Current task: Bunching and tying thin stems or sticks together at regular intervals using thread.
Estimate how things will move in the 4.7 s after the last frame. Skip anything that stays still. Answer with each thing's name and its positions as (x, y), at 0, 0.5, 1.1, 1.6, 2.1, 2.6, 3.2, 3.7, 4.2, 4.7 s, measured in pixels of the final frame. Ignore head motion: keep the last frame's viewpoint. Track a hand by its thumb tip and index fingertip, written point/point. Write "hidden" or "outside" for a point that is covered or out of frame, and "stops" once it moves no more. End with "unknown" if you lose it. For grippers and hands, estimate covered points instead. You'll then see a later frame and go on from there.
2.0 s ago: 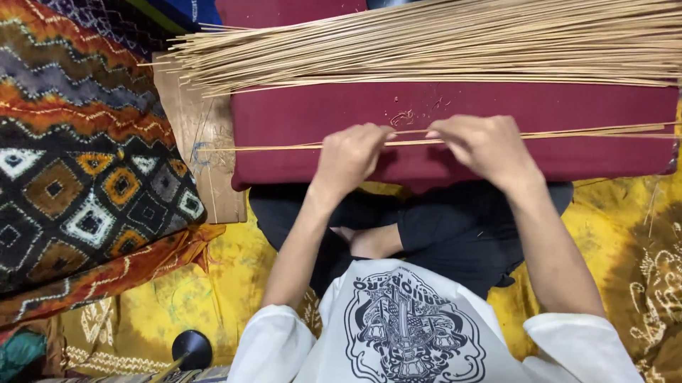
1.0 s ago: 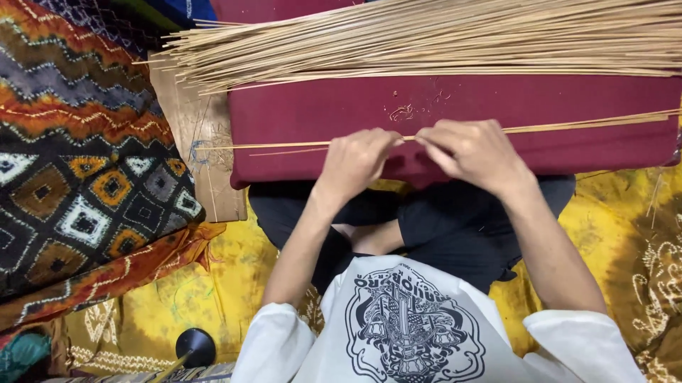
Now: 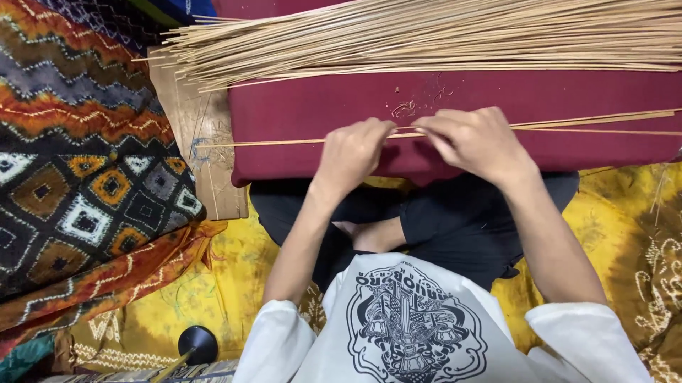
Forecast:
thin tan reed stick: (527, 129) (549, 122) (562, 134) (465, 121) (442, 130) (337, 132) (236, 134) (255, 140) (318, 128) (312, 128)
left hand: (383, 129)/(392, 127) (362, 126)/(371, 124) (355, 131)/(360, 98) (324, 122)/(334, 113) (371, 128)/(382, 124) (340, 128)/(353, 124) (364, 122)/(379, 117) (375, 125)/(385, 118) (404, 120)/(412, 114) (386, 112)/(396, 107)
right hand: (429, 132)/(424, 129) (443, 127)/(433, 124) (414, 131)/(404, 128) (415, 134)/(406, 126) (418, 137)/(408, 135) (448, 122)/(438, 121) (454, 123)/(446, 119) (498, 115)/(492, 105) (421, 125)/(417, 114) (488, 96)/(480, 96)

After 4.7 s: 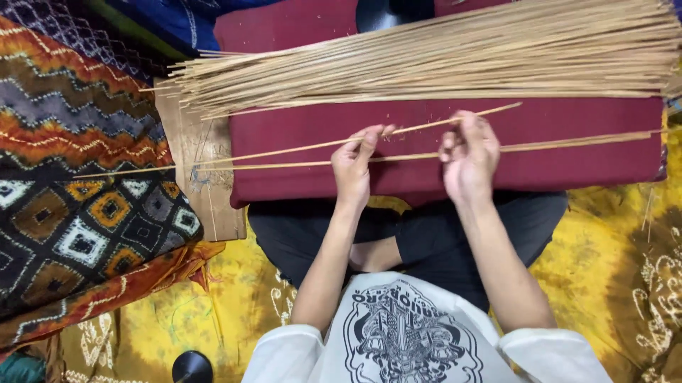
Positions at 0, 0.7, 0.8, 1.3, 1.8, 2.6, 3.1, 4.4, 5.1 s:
thin tan reed stick: (304, 149) (290, 159) (295, 156) (294, 152) (339, 143) (345, 156) (355, 157) (428, 149) (458, 139)
left hand: (374, 133)/(384, 128) (379, 141)/(382, 135) (389, 142)/(390, 136) (379, 144)/(378, 140) (383, 142)/(383, 136) (401, 154)/(400, 146) (409, 153)/(410, 146) (397, 149)/(395, 147) (336, 140)/(335, 135)
right hand: (470, 117)/(463, 116) (428, 137)/(434, 117) (410, 142)/(404, 131) (456, 148)/(442, 144) (435, 147)/(429, 143) (430, 154)/(421, 150) (427, 153)/(420, 152) (416, 154)/(409, 154) (416, 143)/(414, 139)

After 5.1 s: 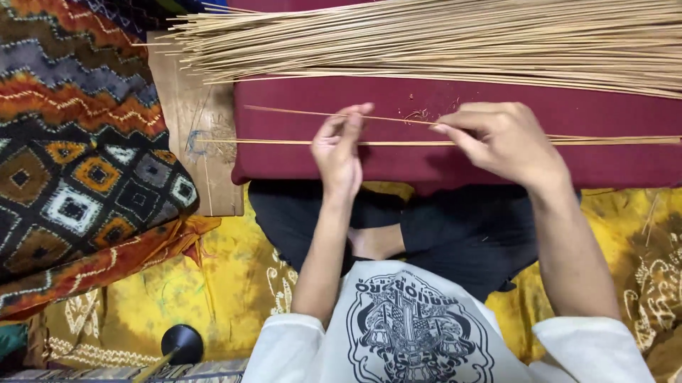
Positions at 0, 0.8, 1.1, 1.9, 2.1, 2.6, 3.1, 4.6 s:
thin tan reed stick: (490, 128) (554, 127) (543, 132) (349, 128) (341, 115) (291, 110) (231, 117) (301, 113)
left hand: (356, 119)/(355, 114) (333, 128)/(335, 121) (347, 147)/(342, 102) (385, 122)/(384, 116) (354, 111)/(360, 102) (407, 112)/(419, 109) (387, 116)/(392, 107) (433, 158)/(438, 154)
right hand: (444, 128)/(441, 124) (432, 136)/(419, 136) (422, 139)/(410, 136) (434, 135)/(426, 137) (454, 123)/(449, 126) (459, 128)/(449, 129) (497, 113)/(488, 106) (469, 117)/(455, 114)

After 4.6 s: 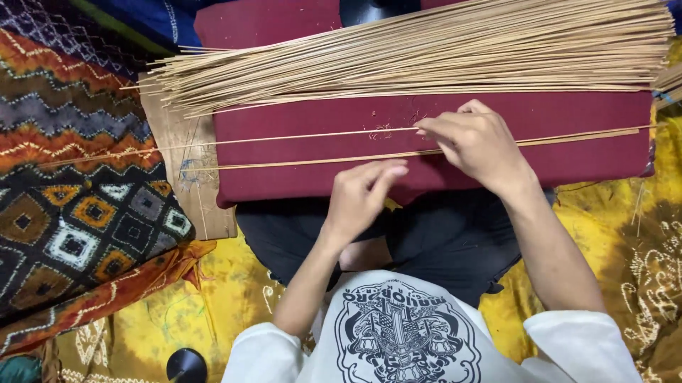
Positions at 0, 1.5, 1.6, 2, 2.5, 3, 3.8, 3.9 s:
thin tan reed stick: (277, 138) (430, 140) (429, 141) (448, 127) (496, 129) (557, 118) (440, 140) (436, 139)
left hand: (402, 170)/(407, 167) (380, 144)/(388, 142) (379, 144)/(391, 143) (355, 138)/(364, 137) (371, 144)/(382, 142) (290, 147)/(294, 140) (359, 149)/(363, 141) (347, 148)/(357, 143)
right hand: (435, 130)/(421, 128) (427, 145)/(421, 142) (427, 149)/(420, 144) (446, 133)/(438, 129) (425, 147)/(416, 141) (460, 114)/(453, 109) (419, 146)/(412, 140) (424, 147)/(417, 140)

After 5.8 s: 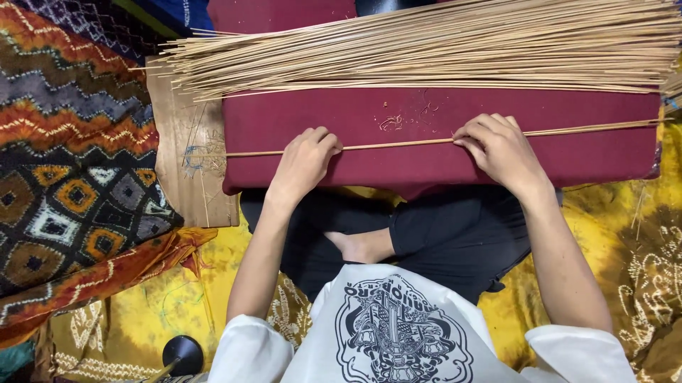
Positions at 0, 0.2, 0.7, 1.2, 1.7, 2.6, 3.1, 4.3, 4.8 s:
thin tan reed stick with a hooked tip: hidden hidden hidden hidden hidden (388, 96) (357, 156) (358, 145) (349, 146)
left hand: (336, 149)/(333, 151) (335, 151)/(332, 153) (357, 154)/(359, 139) (392, 89)/(390, 84) (391, 88)/(391, 83) (383, 92)/(385, 85) (388, 150)/(395, 145) (398, 145)/(397, 147) (394, 144)/(406, 140)
right hand: (461, 145)/(459, 140) (461, 148)/(460, 142) (459, 142)/(459, 132) (467, 89)/(470, 85) (468, 88)/(474, 86) (477, 85)/(469, 86) (441, 137)/(432, 137) (453, 127)/(452, 131) (444, 129)/(442, 134)

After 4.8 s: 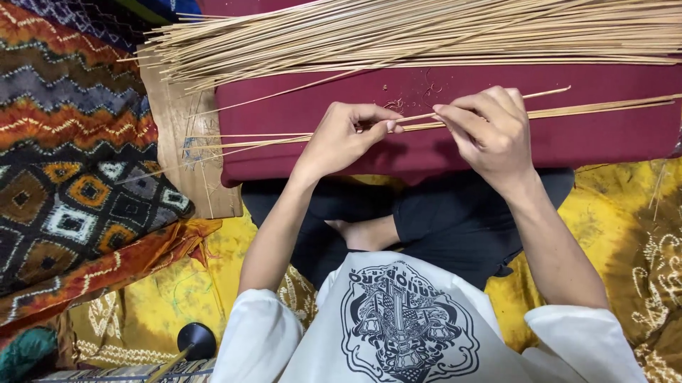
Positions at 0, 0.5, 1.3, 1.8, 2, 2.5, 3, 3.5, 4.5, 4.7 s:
thin tan reed stick with a hooked tip: (341, 130) (336, 129) (333, 124) (313, 125) (318, 123) (307, 118) (305, 117) (290, 123) stops
left hand: (388, 127)/(401, 122) (385, 125)/(395, 121) (395, 123)/(394, 125) (393, 113)/(401, 107) (395, 116)/(406, 110) (392, 112)/(397, 109) (392, 112)/(396, 109) (387, 115)/(398, 107) (366, 122)/(377, 119) (374, 121)/(386, 120)
right hand: (441, 108)/(439, 113) (434, 108)/(432, 113) (430, 106)/(428, 111) (450, 98)/(446, 96) (448, 97)/(446, 100) (438, 94)/(436, 98) (436, 93)/(436, 98) (438, 94)/(439, 96) (433, 117)/(424, 111) (429, 119)/(418, 115)

